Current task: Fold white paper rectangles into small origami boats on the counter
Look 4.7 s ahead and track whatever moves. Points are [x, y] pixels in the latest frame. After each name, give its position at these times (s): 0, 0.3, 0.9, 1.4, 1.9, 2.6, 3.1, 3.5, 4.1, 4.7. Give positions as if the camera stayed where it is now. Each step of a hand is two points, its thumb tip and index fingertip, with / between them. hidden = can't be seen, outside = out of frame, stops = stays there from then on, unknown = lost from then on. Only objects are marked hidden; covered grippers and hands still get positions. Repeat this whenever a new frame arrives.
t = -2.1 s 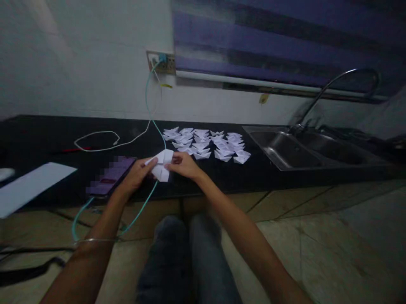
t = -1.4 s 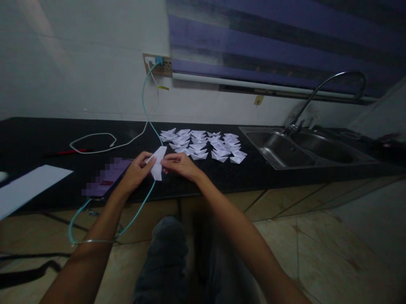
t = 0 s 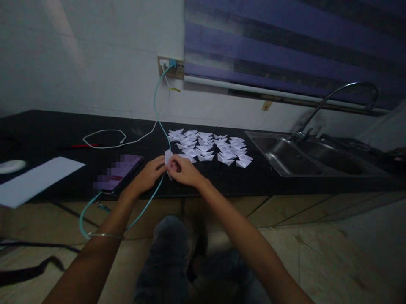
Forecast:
white paper piece with folds: [169, 160] [168, 158] [167, 158] [171, 155] [178, 155] [184, 156] [184, 159] [184, 159] [184, 160] [183, 165]
left hand: [171, 165]/[176, 166] [169, 164]/[164, 168] [169, 163]/[166, 152] [168, 160]/[163, 152] [174, 159]/[169, 152] [176, 160]/[176, 155] [176, 160]/[176, 156] [178, 161]/[177, 159] [177, 161]/[177, 157] [182, 164]/[183, 160]
right hand: [168, 168]/[171, 168] [170, 170]/[170, 167] [173, 167]/[171, 166] [180, 164]/[176, 156] [190, 157]/[189, 154] [194, 159]/[194, 157] [194, 159]/[194, 158] [194, 159]/[196, 160] [193, 159]/[196, 158] [191, 161]/[193, 153]

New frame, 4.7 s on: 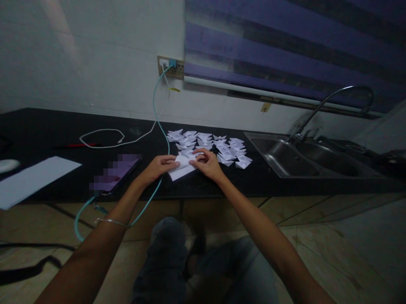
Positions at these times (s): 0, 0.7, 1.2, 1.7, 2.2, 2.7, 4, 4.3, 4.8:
white paper piece with folds: [182, 165] [181, 169] [184, 166] [184, 166] [195, 148] [196, 133] [201, 134] stops
left hand: [181, 165]/[182, 161] [184, 169]/[184, 168] [183, 171]/[177, 178] [185, 166]/[182, 167] [193, 151]/[192, 149] [192, 131]/[190, 131] [196, 137]/[197, 133] [195, 138]/[196, 131] [197, 139]/[198, 135]
right hand: [190, 162]/[192, 154] [186, 163]/[188, 165] [190, 156]/[193, 164] [189, 157]/[191, 162] [195, 153]/[194, 156] [199, 137]/[201, 142] [209, 134]/[204, 131] [208, 136]/[205, 134] [208, 135]/[206, 138]

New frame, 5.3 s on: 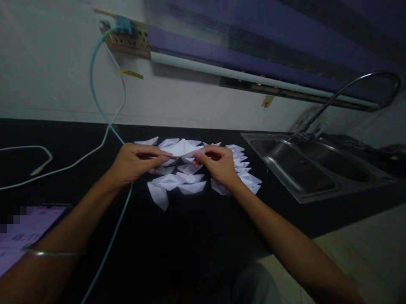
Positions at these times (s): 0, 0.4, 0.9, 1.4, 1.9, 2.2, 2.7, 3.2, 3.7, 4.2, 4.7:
white paper piece with folds: [183, 149] [181, 158] [183, 155] [186, 150] [190, 147] [186, 149] [184, 150] [185, 151] [181, 151] [178, 152] [175, 152]
left hand: [170, 159]/[172, 156] [178, 162]/[181, 160] [175, 165]/[182, 162] [181, 161]/[183, 153] [183, 158]/[188, 146] [183, 162]/[185, 154] [182, 158]/[180, 163] [181, 157]/[176, 146] [175, 149]/[174, 141] [185, 163]/[175, 176] [176, 149]/[169, 172]
right hand: [195, 154]/[194, 157] [184, 169]/[187, 160] [188, 164]/[185, 160] [191, 159]/[190, 156] [193, 157]/[192, 155] [188, 163]/[187, 158] [190, 158]/[189, 159] [192, 154]/[194, 148] [193, 154]/[196, 148] [190, 154]/[196, 151] [184, 161]/[188, 155]

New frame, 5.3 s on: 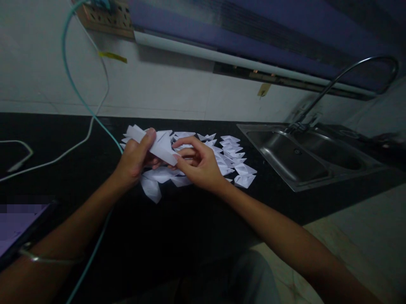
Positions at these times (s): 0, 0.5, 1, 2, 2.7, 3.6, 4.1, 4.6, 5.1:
white paper piece with folds: [159, 145] [154, 144] [152, 145] [162, 145] [164, 142] [173, 138] [167, 137] [164, 135] [168, 139]
left hand: [157, 131]/[157, 151] [168, 145]/[163, 141] unknown
right hand: [174, 158]/[174, 147] [176, 156]/[174, 148] [169, 165]/[170, 160] [173, 163]/[172, 162] [172, 161]/[174, 162] [175, 157]/[180, 163] [171, 161]/[171, 167] [175, 157]/[180, 160] [175, 160]/[184, 169]

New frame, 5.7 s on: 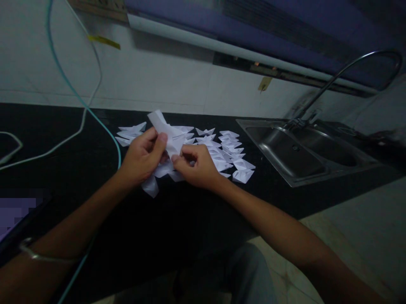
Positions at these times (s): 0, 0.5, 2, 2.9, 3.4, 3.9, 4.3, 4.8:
white paper piece with folds: [169, 137] [172, 142] [173, 158] [174, 151] [176, 151] [177, 150] [178, 152] [182, 157]
left hand: [173, 136]/[167, 145] [173, 137]/[179, 145] [166, 143]/[174, 161] [173, 143]/[168, 153] [175, 141]/[170, 152] unknown
right hand: [171, 159]/[181, 168] [162, 164]/[172, 172] [177, 145]/[186, 158] [171, 155]/[175, 147] [171, 152]/[172, 146] [173, 152]/[175, 146] [179, 136]/[190, 136] [178, 137]/[187, 135]

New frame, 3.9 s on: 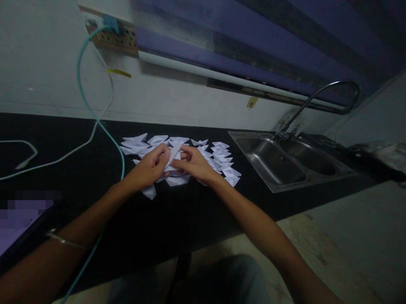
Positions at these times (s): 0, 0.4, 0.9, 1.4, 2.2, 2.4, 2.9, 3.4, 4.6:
white paper piece with folds: [174, 159] [174, 161] [178, 165] [173, 167] [175, 171] [173, 170] [167, 161] [168, 163] [172, 153]
right hand: [170, 161]/[172, 156] [176, 149]/[185, 148] [175, 149]/[182, 147] [170, 153]/[169, 150] [169, 157]/[169, 162] [169, 156]/[169, 161] [160, 170]/[170, 164] [166, 165]/[171, 159] [181, 154]/[175, 149]

